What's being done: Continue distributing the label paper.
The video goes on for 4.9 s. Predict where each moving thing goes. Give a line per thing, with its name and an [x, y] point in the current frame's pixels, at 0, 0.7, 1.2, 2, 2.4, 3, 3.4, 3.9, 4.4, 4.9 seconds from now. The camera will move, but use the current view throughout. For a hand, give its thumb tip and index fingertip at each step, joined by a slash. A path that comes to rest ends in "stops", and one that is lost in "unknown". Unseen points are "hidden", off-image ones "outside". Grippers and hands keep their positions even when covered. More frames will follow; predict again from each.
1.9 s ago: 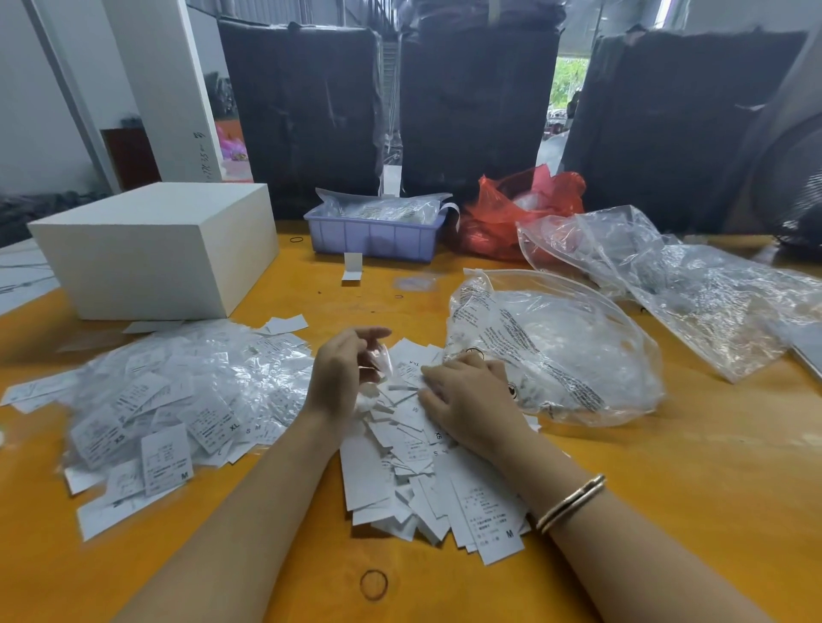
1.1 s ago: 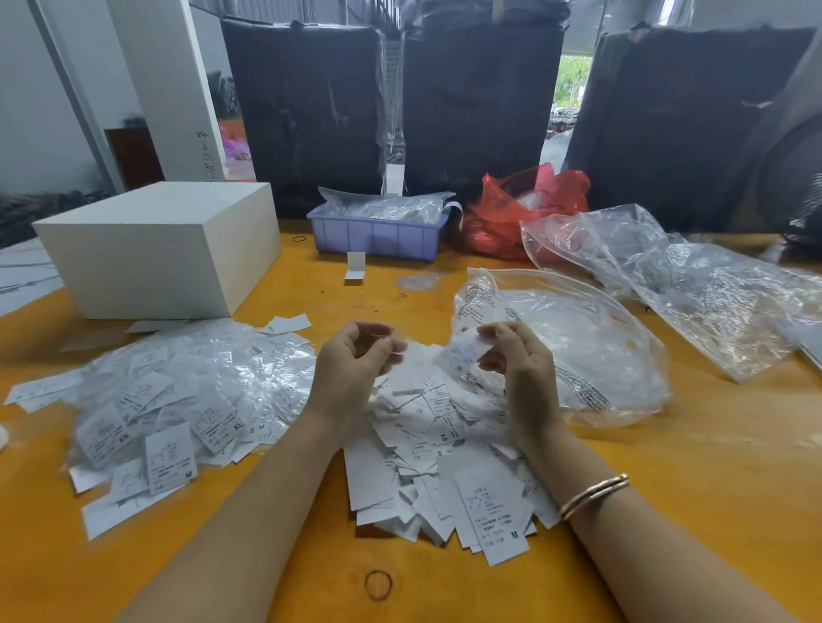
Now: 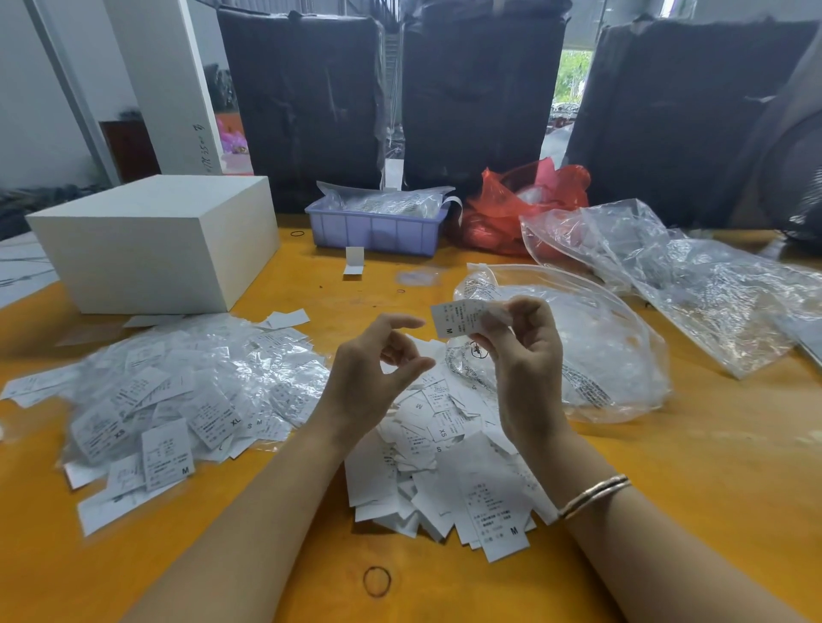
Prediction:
white printed paper label: [462, 317] [450, 343] [452, 337] [452, 330] [454, 330] [442, 350] [454, 351] [434, 367] [458, 353] [457, 347]
small clear plastic bag: [414, 353] [413, 351] [406, 342] [403, 338] [404, 338] [409, 345] [409, 346] [413, 355] [416, 353] [413, 345]
left hand: [432, 358]/[423, 320] [426, 358]/[421, 324] [419, 342]/[410, 313] [417, 339]/[409, 308] [417, 339]/[409, 308] [417, 342]/[413, 313] [416, 347]/[414, 317] [422, 353]/[423, 328] [425, 367]/[427, 356] [428, 355]/[429, 361]
right hand: [483, 314]/[499, 311] [460, 340]/[462, 328] [466, 336]/[472, 322] [468, 333]/[480, 325] [469, 334]/[483, 327] [431, 360]/[437, 339] [447, 358]/[450, 338] [423, 372]/[423, 345] [439, 360]/[449, 321] [435, 347]/[449, 331]

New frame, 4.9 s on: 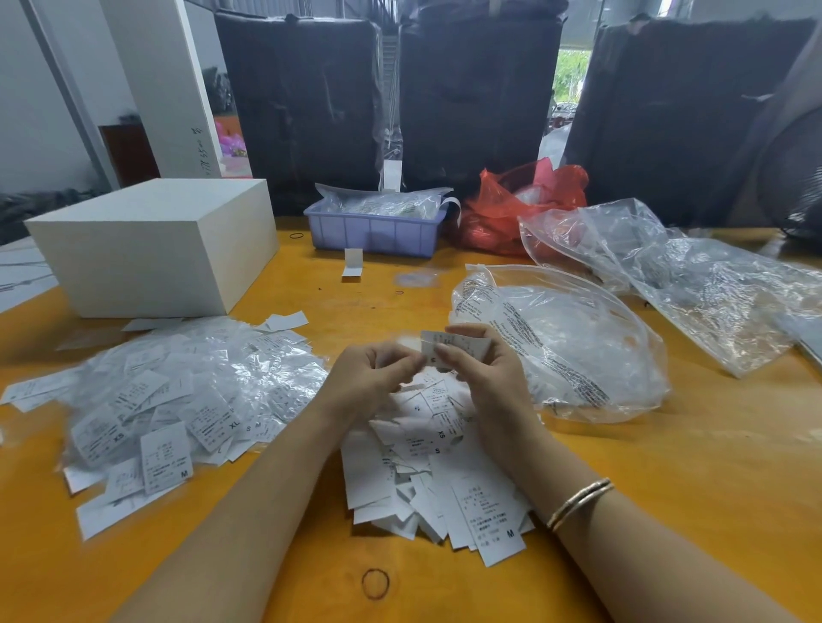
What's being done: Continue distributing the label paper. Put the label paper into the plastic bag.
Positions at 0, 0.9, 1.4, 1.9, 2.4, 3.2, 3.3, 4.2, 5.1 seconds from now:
white printed paper label: [455, 348] [447, 345] [449, 347] [432, 344] [422, 357] hidden hidden hidden hidden
small clear plastic bag: hidden hidden hidden hidden hidden hidden hidden [417, 334] [400, 349]
left hand: [425, 357]/[427, 362] [415, 339]/[417, 344] [417, 339]/[423, 339] [413, 342]/[414, 335] [423, 368]/[424, 344] [324, 359]/[329, 333] [353, 356]/[361, 337] [401, 332]/[399, 333] [410, 349]/[402, 339]
right hand: [432, 349]/[446, 333] [433, 351]/[437, 358] [431, 352]/[430, 357] [446, 347]/[447, 350] [432, 353]/[440, 357] [535, 340]/[535, 342] [535, 339]/[538, 340] [440, 339]/[430, 329] [461, 333]/[466, 326]

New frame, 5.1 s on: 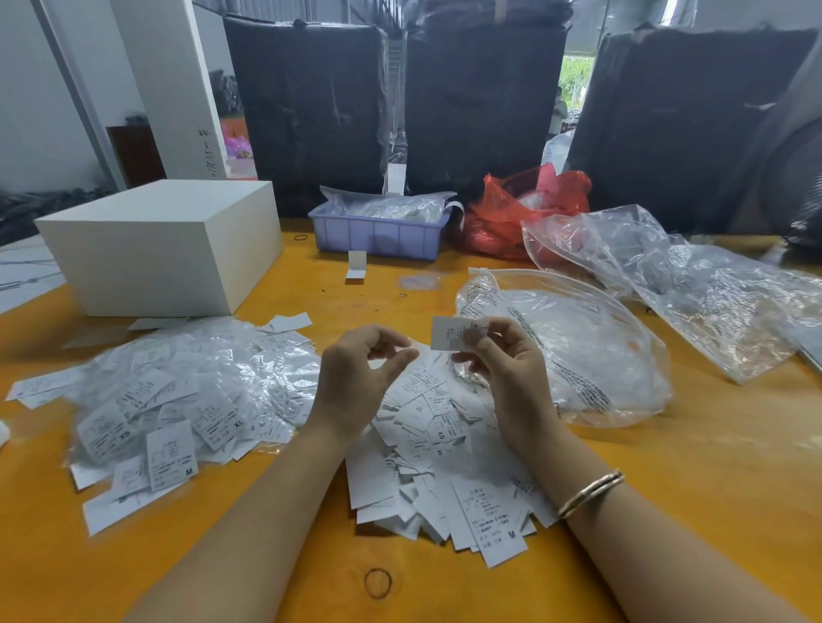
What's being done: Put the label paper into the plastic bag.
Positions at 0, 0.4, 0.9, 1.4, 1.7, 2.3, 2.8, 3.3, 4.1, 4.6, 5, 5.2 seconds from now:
white printed paper label: [457, 334] [471, 341] [450, 354] [443, 354] [440, 357] [437, 366] [439, 363] [439, 361] [428, 367] [410, 371] [365, 352] hidden
small clear plastic bag: [405, 351] [409, 355] [412, 357] [416, 359] [418, 360] [423, 366] [427, 361] [429, 361] [425, 367] [410, 371] [365, 352] hidden
left hand: [415, 352]/[406, 341] [418, 359]/[409, 344] [419, 362]/[412, 347] [427, 361]/[422, 354] [424, 360]/[424, 353] [428, 366]/[429, 345] [427, 357]/[425, 335] [422, 354]/[422, 351] [431, 363]/[424, 356] [426, 347]/[422, 349] [366, 338]/[370, 312] [329, 362]/[334, 330]
right hand: [465, 336]/[470, 329] [463, 337]/[470, 303] [444, 353]/[440, 335] [442, 357]/[429, 329] [455, 356]/[441, 346] [450, 366]/[433, 345] [452, 358]/[442, 348] [459, 355]/[450, 348] [438, 354]/[442, 329] [420, 376]/[411, 366] [557, 323]/[547, 315] [538, 346]/[538, 355]

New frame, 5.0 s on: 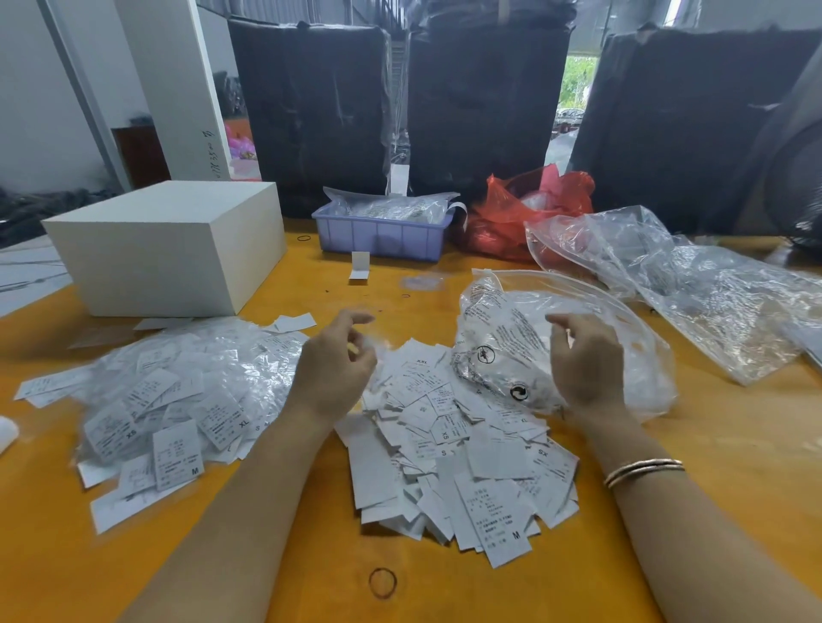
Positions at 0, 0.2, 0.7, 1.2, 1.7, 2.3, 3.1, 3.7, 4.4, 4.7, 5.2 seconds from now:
white printed paper label: hidden hidden hidden hidden hidden hidden [468, 326] [462, 328] [451, 343] [442, 358] [440, 369]
small clear plastic bag: hidden hidden hidden [446, 355] [432, 353] [404, 337] [399, 340] [401, 344] [404, 346] [413, 357] [427, 368]
left hand: [370, 338]/[374, 312] [333, 362]/[338, 329] [386, 360]/[400, 339] [439, 356]/[443, 346] [427, 347]/[424, 344] [407, 339]/[399, 317] [404, 341]/[398, 318] [405, 347]/[403, 320] [403, 346]/[401, 319] [418, 359]/[422, 340] [431, 369]/[433, 352]
right hand: [561, 323]/[551, 315] [541, 347]/[542, 355] [546, 333]/[551, 333] [449, 340]/[450, 338] [441, 344]/[438, 332] [434, 351]/[435, 358] [472, 348]/[456, 331] [472, 337]/[468, 329] [467, 347]/[459, 338] [464, 361]/[447, 353] [461, 367]/[441, 347]

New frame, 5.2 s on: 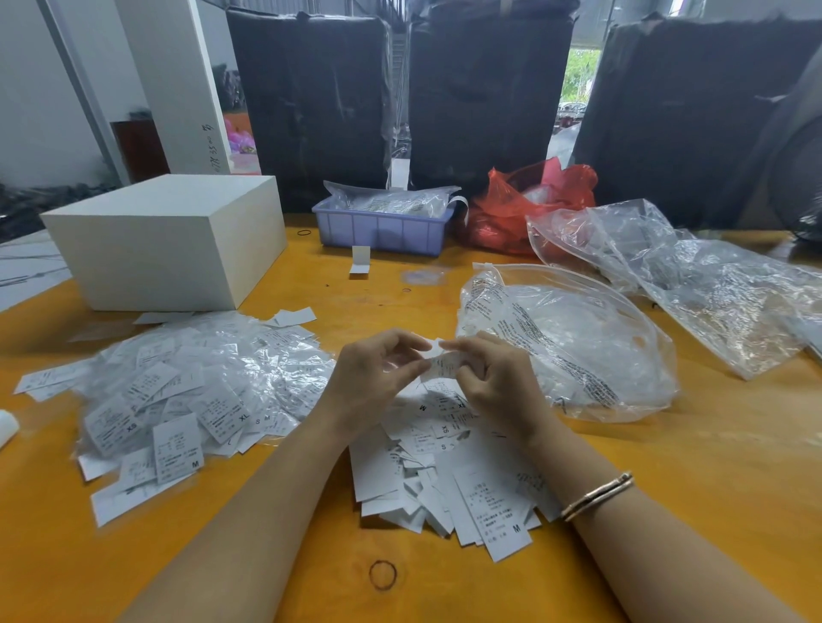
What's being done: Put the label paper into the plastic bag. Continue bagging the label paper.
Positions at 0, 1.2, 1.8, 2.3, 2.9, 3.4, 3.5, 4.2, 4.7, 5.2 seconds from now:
white XXL paper label: hidden hidden hidden hidden hidden [413, 370] [431, 363] [433, 341] [464, 322] [467, 328]
small clear plastic bag: hidden hidden hidden hidden [415, 345] [387, 337] [390, 338] [415, 358] [402, 341] [419, 356]
left hand: [431, 364]/[433, 347] [355, 357]/[354, 339] [408, 366]/[421, 356] [407, 352]/[421, 347] [411, 330]/[407, 335] [387, 318]/[393, 315] [391, 319]/[393, 319] [430, 361]/[424, 337] [406, 333]/[403, 328] [436, 362]/[425, 349]
right hand: [462, 362]/[442, 341] [550, 341]/[546, 352] [551, 344]/[544, 348] [553, 320]/[551, 319] [437, 331]/[423, 337] [416, 364]/[417, 367] [435, 362]/[430, 361] [432, 351]/[431, 352] [468, 341]/[479, 306] [457, 332]/[459, 321]

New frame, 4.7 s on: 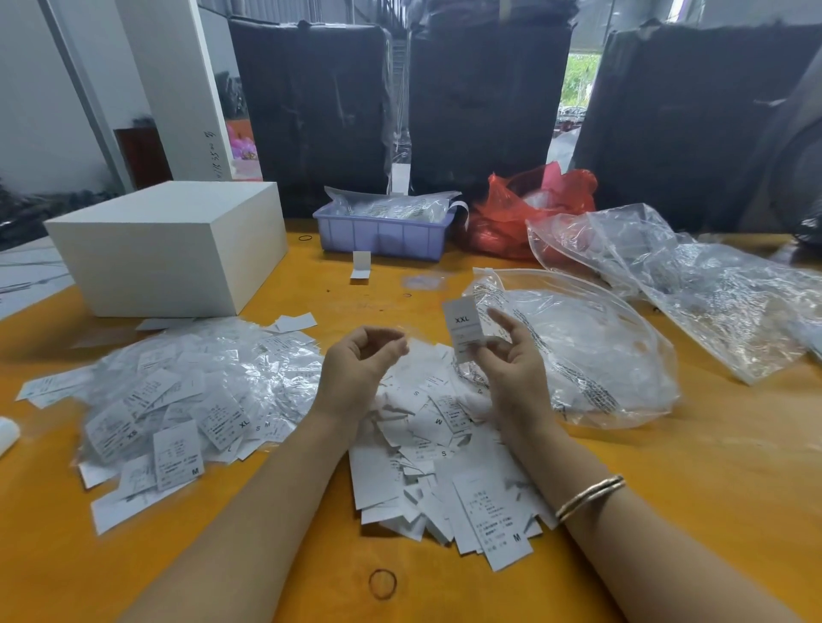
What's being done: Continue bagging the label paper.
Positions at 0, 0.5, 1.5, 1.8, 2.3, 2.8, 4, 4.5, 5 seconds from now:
white XXL paper label: [464, 328] [467, 334] [455, 355] [438, 345] [405, 367] hidden hidden hidden hidden
small clear plastic bag: [402, 347] [419, 362] [421, 357] [425, 358] [405, 367] hidden hidden hidden hidden
white printed paper label: hidden hidden hidden hidden hidden hidden hidden [462, 361] [446, 357]
left hand: [406, 339]/[404, 334] [436, 368]/[426, 355] [431, 361]/[426, 354] [434, 356]/[430, 352] [414, 342]/[413, 340] [353, 352]/[351, 347] [397, 327]/[387, 327] [399, 338]/[397, 316] [396, 344]/[392, 312]
right hand: [468, 347]/[479, 312] [457, 338]/[459, 327] [453, 359]/[445, 354] [455, 341]/[457, 326] [425, 367]/[417, 354] [561, 358]/[553, 366] [421, 374]/[423, 382] [473, 348]/[460, 355] [464, 350]/[467, 318]

